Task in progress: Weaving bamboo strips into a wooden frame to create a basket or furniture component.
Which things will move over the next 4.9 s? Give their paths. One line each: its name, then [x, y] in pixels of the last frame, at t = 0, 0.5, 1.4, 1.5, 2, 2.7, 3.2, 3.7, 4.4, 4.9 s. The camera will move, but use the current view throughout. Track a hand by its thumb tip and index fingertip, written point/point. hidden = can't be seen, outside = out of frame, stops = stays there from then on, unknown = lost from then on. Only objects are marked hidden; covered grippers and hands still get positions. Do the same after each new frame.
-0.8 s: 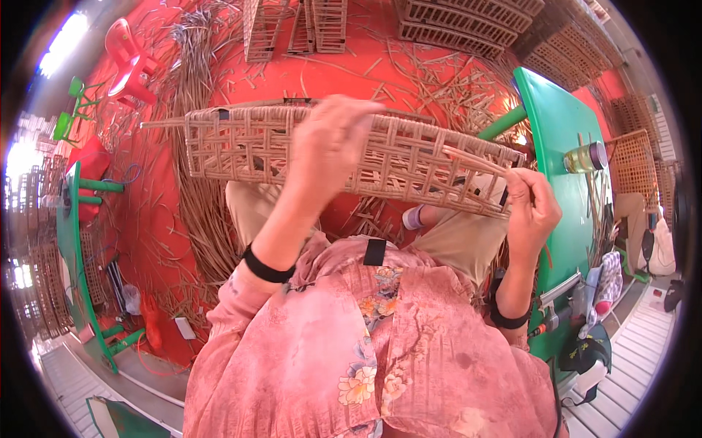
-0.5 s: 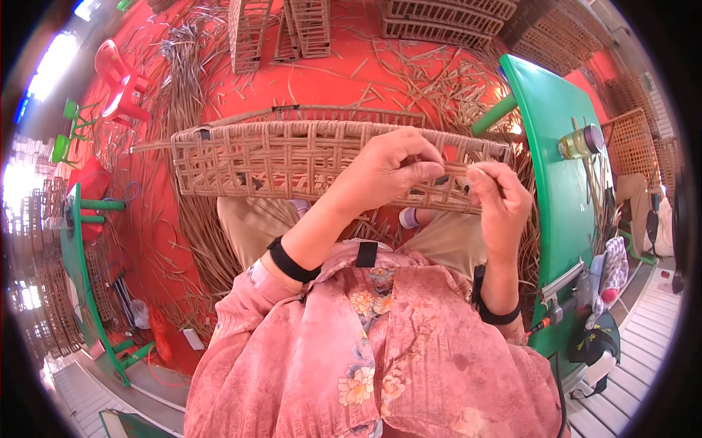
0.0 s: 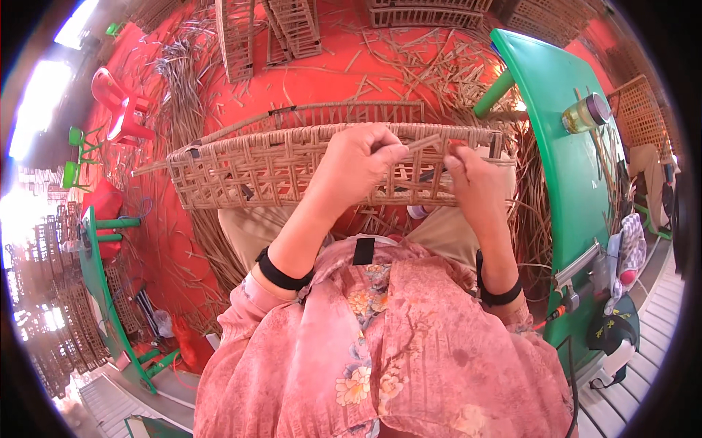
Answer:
woven rectangular basket frame: [324, 164] [330, 161] [355, 161] [351, 163] [353, 159] [357, 162] [304, 164] [306, 161] [313, 167] [325, 157]
long bamboo weaving strip: [417, 145] [421, 150] [483, 146] [479, 147] [476, 148] [488, 149] [501, 164] [507, 143] [531, 151] [533, 150]
left hand: [403, 147]/[396, 151] [409, 153]/[397, 152] [472, 150]/[465, 151] [464, 153]/[457, 153] [460, 152]/[452, 152] [479, 150]/[472, 148] [487, 161]/[484, 139] [442, 144]/[413, 120] [269, 137]/[256, 119] [202, 161]/[196, 139]
right hand: [454, 155]/[458, 155] [436, 158]/[434, 170] [496, 163]/[513, 147] [484, 162]/[509, 141] [494, 160]/[510, 137] [500, 154]/[507, 145] [521, 151]/[514, 145] [564, 157]/[557, 155] [595, 170]/[588, 170] [589, 170]/[583, 171]

